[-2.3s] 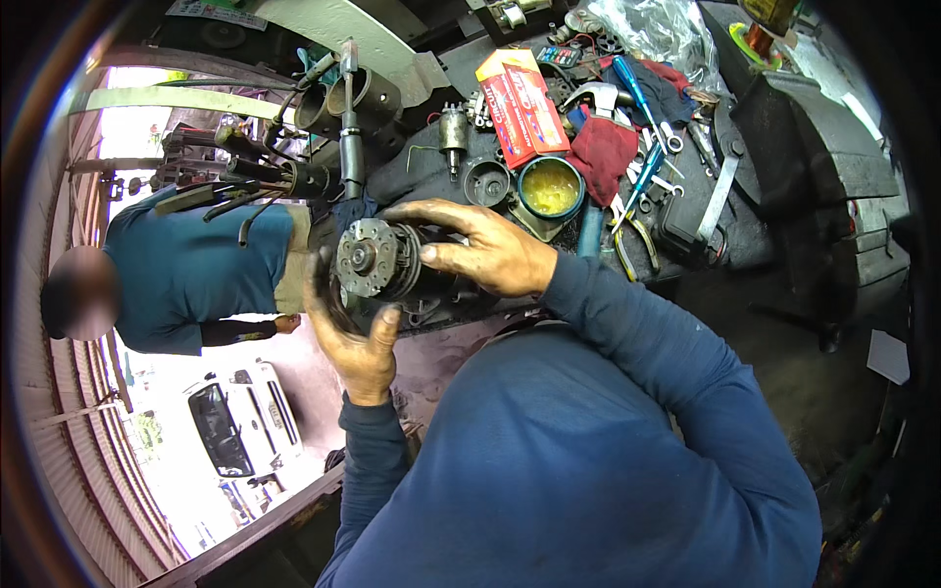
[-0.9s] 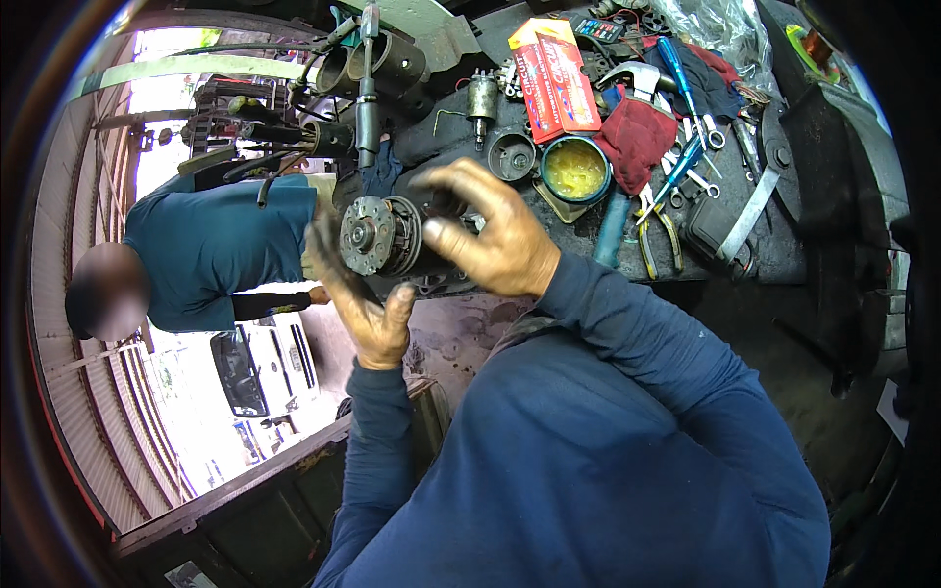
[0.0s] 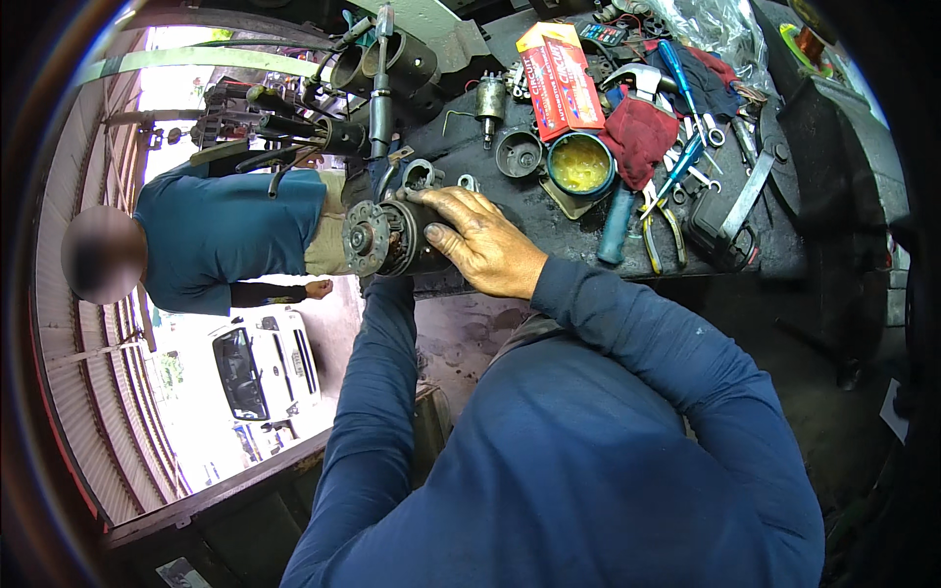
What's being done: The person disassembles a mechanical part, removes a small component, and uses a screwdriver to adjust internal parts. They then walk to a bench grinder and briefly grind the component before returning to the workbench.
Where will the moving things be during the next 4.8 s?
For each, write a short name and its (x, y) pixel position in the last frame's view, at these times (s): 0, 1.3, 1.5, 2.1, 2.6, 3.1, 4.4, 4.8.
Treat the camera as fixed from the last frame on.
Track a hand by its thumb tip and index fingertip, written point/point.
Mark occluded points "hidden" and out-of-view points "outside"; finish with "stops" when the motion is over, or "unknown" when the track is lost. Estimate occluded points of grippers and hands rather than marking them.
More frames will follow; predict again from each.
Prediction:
starter motor assembly: (407, 235) (397, 237) (401, 239) (432, 238) (408, 240) (390, 241) (412, 229) (413, 213)
left hand: (388, 213)/(403, 192) (338, 261)/(353, 225) (340, 277)/(343, 234) (487, 240)/(427, 229) (434, 277)/(408, 253) (341, 291)/(303, 257) (353, 249)/(371, 218) (364, 196)/(417, 172)
right hand: (426, 234)/(416, 199) (409, 241)/(401, 208) (432, 216)/(421, 180) (414, 173)/(406, 165) (470, 197)/(480, 167) (421, 212)/(415, 187) (485, 269)/(480, 222) (473, 320)/(459, 263)

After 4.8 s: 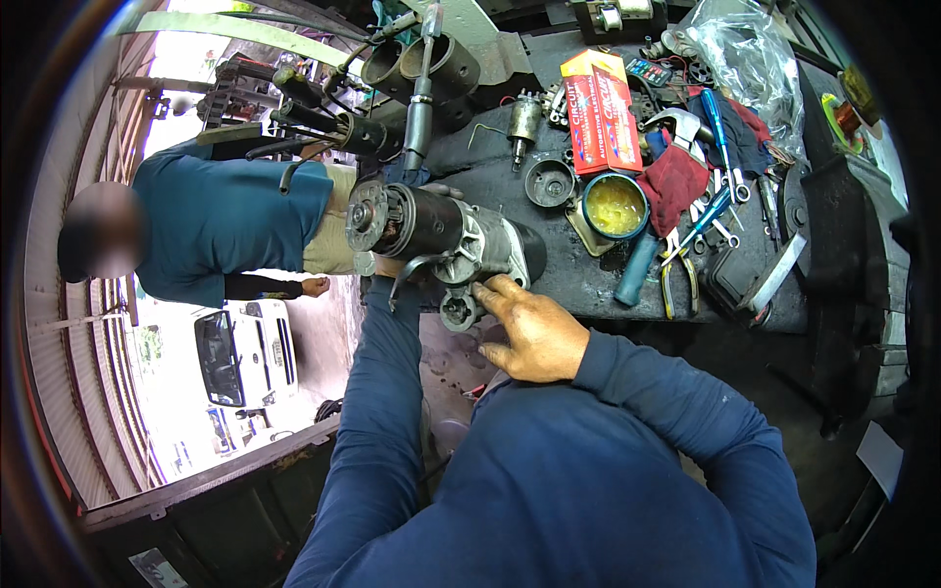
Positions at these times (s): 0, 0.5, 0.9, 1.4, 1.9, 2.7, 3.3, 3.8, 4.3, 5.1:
starter motor assembly: (437, 232) (408, 228) (402, 225) (426, 229) (417, 222) (453, 233) stops
silver motor end cap: (362, 258) (362, 258) (362, 258) (362, 258) (362, 258) (362, 258) (359, 250) (354, 280) (360, 292) (373, 213)
left hand: (384, 205)/(441, 186) (338, 250)/(341, 183) (405, 243)/(365, 171) (414, 232)/(385, 165) (391, 255)/(397, 165) (380, 259)/(359, 199) (372, 265)/(357, 241) (313, 290)/(373, 242) (323, 327)/(367, 250) (406, 257)/(349, 160)
right hand: (489, 350)/(480, 290) (422, 235)/(422, 197) (405, 234)/(403, 186) (444, 240)/(429, 197) (406, 223)/(416, 174) (470, 214)/(506, 148) (552, 272)/(561, 237) (556, 274)/(566, 246) (563, 281)/(572, 259) (571, 282)/(581, 260)

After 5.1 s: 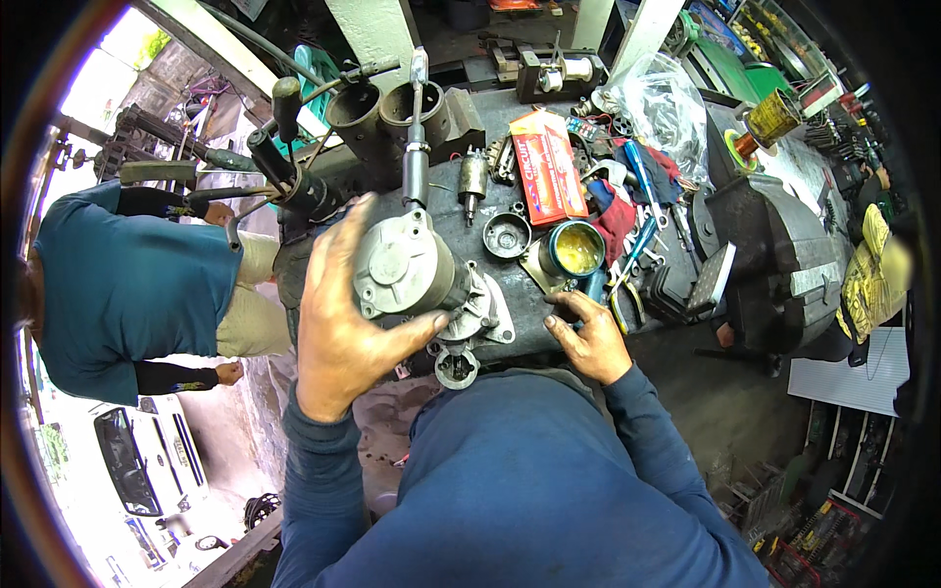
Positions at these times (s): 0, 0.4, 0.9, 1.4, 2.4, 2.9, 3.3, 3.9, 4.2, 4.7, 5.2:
starter motor assembly: (453, 301) (453, 301) (453, 301) (453, 301) (453, 301) (453, 301) (459, 312) (467, 324) (457, 332) (419, 292) (476, 289)
silver motor end cap: (400, 266) (338, 267) (401, 298) (415, 293) (423, 291) (432, 272) (408, 261) (451, 267) (461, 284) (471, 287) (634, 198)
left hand: (435, 315)/(370, 202) (363, 312)/(282, 240) (433, 352)/(361, 244) (445, 353)/(385, 250) (464, 347)/(378, 248) (380, 328)/(361, 271) (490, 364)/(435, 328) (427, 339)/(429, 297) (425, 330)/(427, 287) (398, 352)/(359, 280) (464, 357)/(427, 247)
right hand: (551, 321)/(552, 300) (547, 302)/(552, 282) (547, 295)/(550, 278) (542, 305)/(545, 287) (531, 286)/(531, 263) (513, 267)/(509, 252) (450, 250)/(433, 242) (505, 267)/(484, 238) (518, 284)/(501, 249) (485, 353)/(479, 228) (616, 254)/(668, 164)

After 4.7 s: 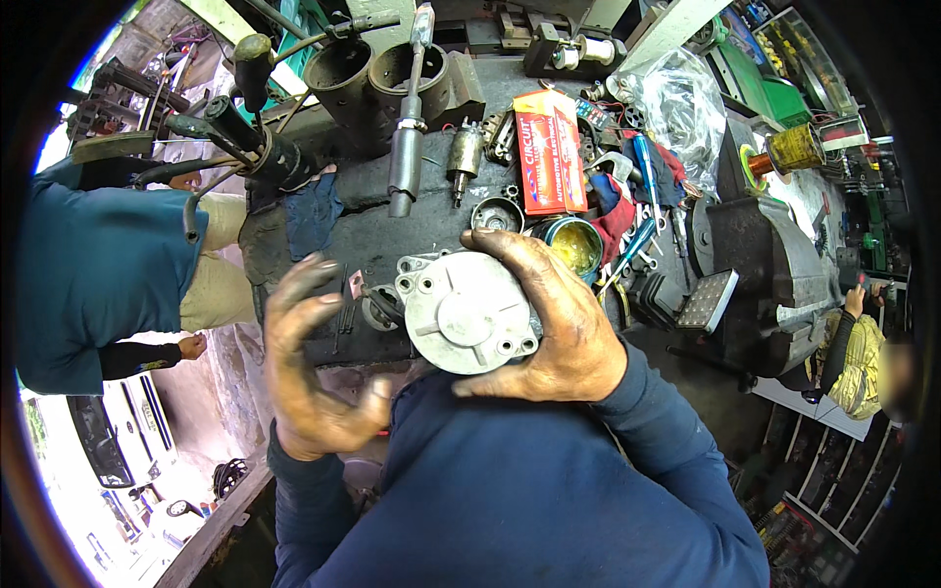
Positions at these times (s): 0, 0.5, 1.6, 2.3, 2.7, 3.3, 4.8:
starter motor assembly: (404, 306) (468, 299) (466, 268) (462, 276) (464, 275) (464, 274) (422, 315)
silver motor end cap: (468, 312) (669, 237) (471, 319) (465, 314) (468, 315) (469, 318) (466, 299)
left hand: (378, 368)/(336, 294) (448, 370)/(416, 252) (452, 351)/(442, 264) (454, 358)/(444, 263) (453, 349)/(442, 265) (454, 363)/(439, 249) (437, 342)/(436, 235)
right hand: (475, 376)/(484, 242) (646, 311)/(699, 191) (449, 381)/(504, 263) (461, 382)/(487, 249) (453, 379)/(496, 256) (457, 376)/(499, 259) (677, 296)/(641, 304)

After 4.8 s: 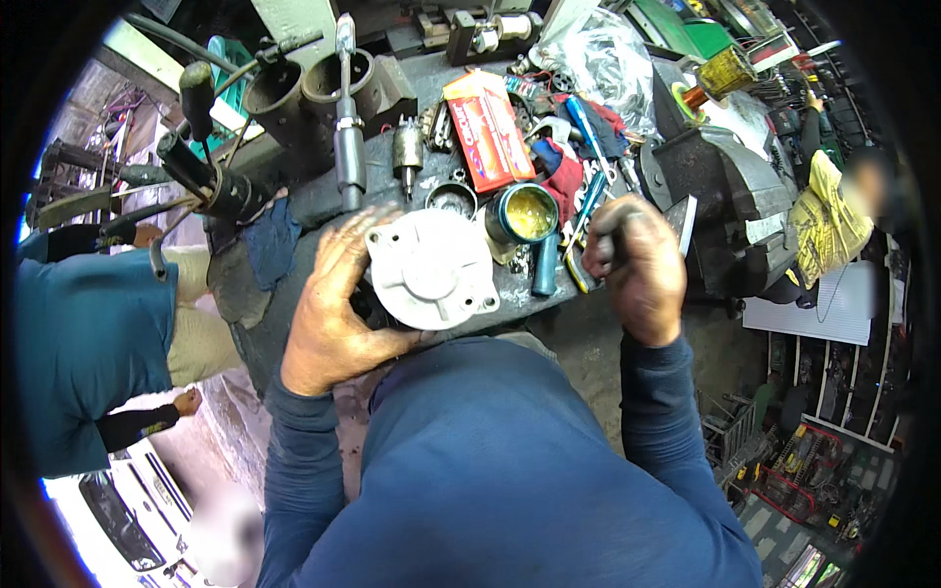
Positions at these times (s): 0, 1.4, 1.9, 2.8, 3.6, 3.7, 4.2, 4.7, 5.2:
starter motor assembly: (394, 301) (425, 293) stops
red and blue rag: (559, 176) (559, 176) (560, 176) (535, 394) (532, 339) (548, 341) (595, 301) (597, 290) (551, 336)
long thin bolt: hidden hidden hidden (471, 409) (557, 383) (566, 379) (604, 365) (585, 379) (586, 389)
long thin bolt: hidden hidden hidden (452, 409) (541, 377) (551, 374) (590, 357) (570, 370) (571, 380)
left hand: (415, 325)/(390, 219) (398, 343)/(385, 346) (390, 339)/(370, 343) (456, 437)/(461, 437) (546, 368)/(551, 375) (560, 367)/(565, 376) (588, 365)/(591, 368) (564, 400)/(569, 401) (577, 392)/(567, 389)
right hand: (636, 219)/(604, 238) (499, 340)/(505, 322) (560, 178)/(569, 182) (558, 356)/(531, 351) (537, 330)/(528, 336) (559, 322)/(550, 325) (601, 304)/(586, 312) (611, 288)/(594, 289) (572, 328)/(560, 327)

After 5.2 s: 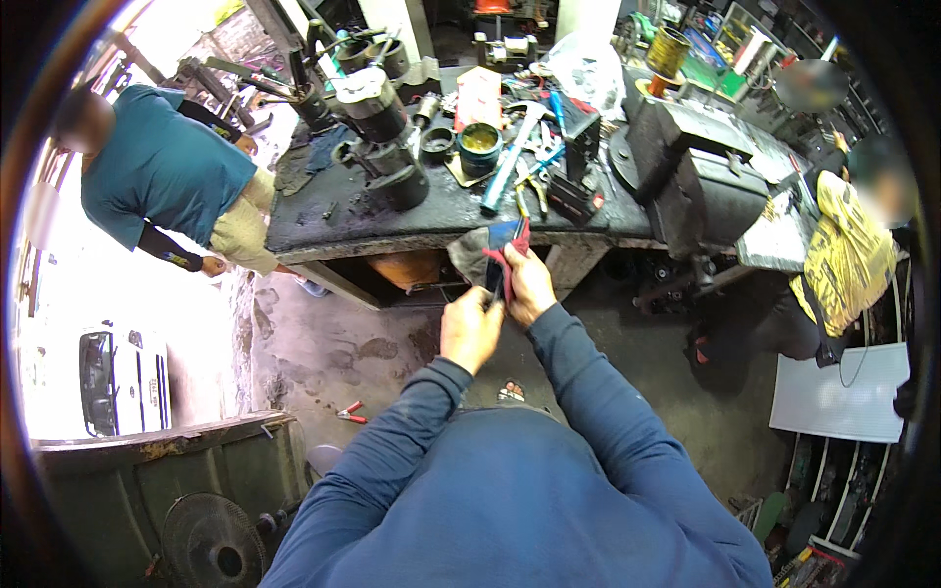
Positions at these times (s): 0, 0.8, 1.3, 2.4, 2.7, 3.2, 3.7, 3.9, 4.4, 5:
red and blue rag: (491, 256) (453, 187) (464, 178) (540, 93) (469, 93) stops
long thin bolt: (497, 287) (476, 166) (479, 139) (467, 199) (446, 198) (439, 120) (384, 45) (355, 57) (368, 80) (374, 102)
long thin bolt: (491, 287) (473, 165) (476, 139) (461, 202) (440, 213) (394, 215) (310, 122) (345, 96) (354, 100) (354, 106)
left hand: (495, 302)/(488, 299) (454, 219)/(456, 225) (452, 199)/(458, 195) (459, 178)/(469, 189) (445, 181)/(456, 194) (392, 188)/(394, 207) (346, 144)/(327, 108) (375, 129)/(345, 78) (387, 127)/(356, 76) (394, 126)/(355, 75)
right hand: (507, 246)/(496, 242) (470, 167)/(461, 179) (460, 178)/(453, 187) (521, 101)/(531, 89) (457, 187)/(430, 165) (420, 137)/(413, 121) (381, 26)/(386, 23) (355, 58)/(355, 42) (372, 89)/(369, 77) (382, 103)/(379, 94)

